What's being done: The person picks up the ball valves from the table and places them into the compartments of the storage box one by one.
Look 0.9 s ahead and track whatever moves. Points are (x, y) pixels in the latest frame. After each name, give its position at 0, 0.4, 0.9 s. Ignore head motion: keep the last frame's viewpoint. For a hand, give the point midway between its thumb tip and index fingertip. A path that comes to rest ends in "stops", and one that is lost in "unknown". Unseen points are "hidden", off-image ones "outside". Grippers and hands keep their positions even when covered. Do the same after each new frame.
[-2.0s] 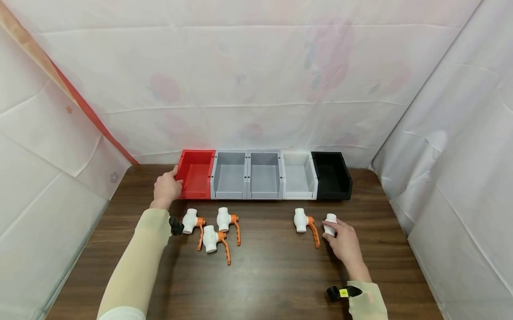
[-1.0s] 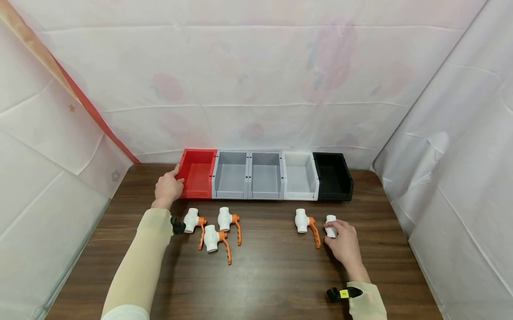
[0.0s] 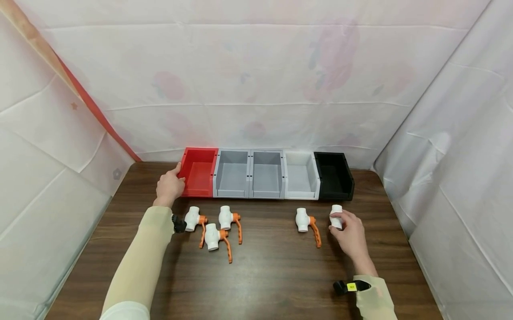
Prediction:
white ball valve with orange handle: (337, 217) (338, 207) (336, 195)
right hand: (325, 223) (326, 213) (324, 202)

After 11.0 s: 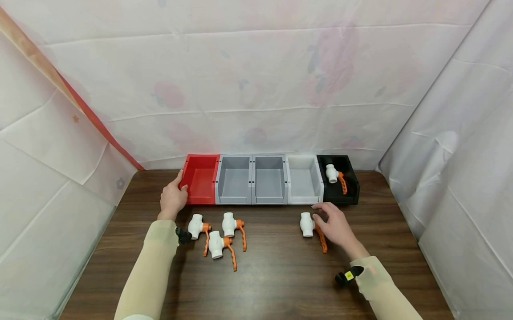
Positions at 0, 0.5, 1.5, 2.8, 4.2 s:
white ball valve with orange handle: (309, 226) (309, 226) (307, 224) (308, 224) (313, 201)
right hand: (307, 212) (298, 219) (294, 226) (295, 228) (299, 204)

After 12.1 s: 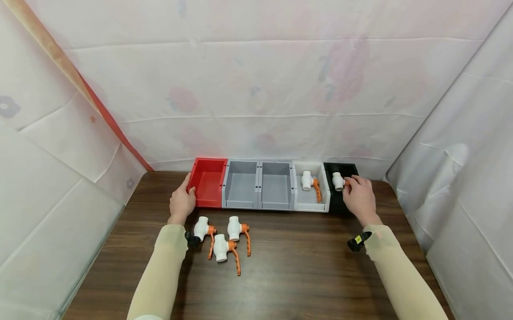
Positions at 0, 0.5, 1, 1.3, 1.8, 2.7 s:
right hand: (341, 183) (355, 189) (357, 191) stops

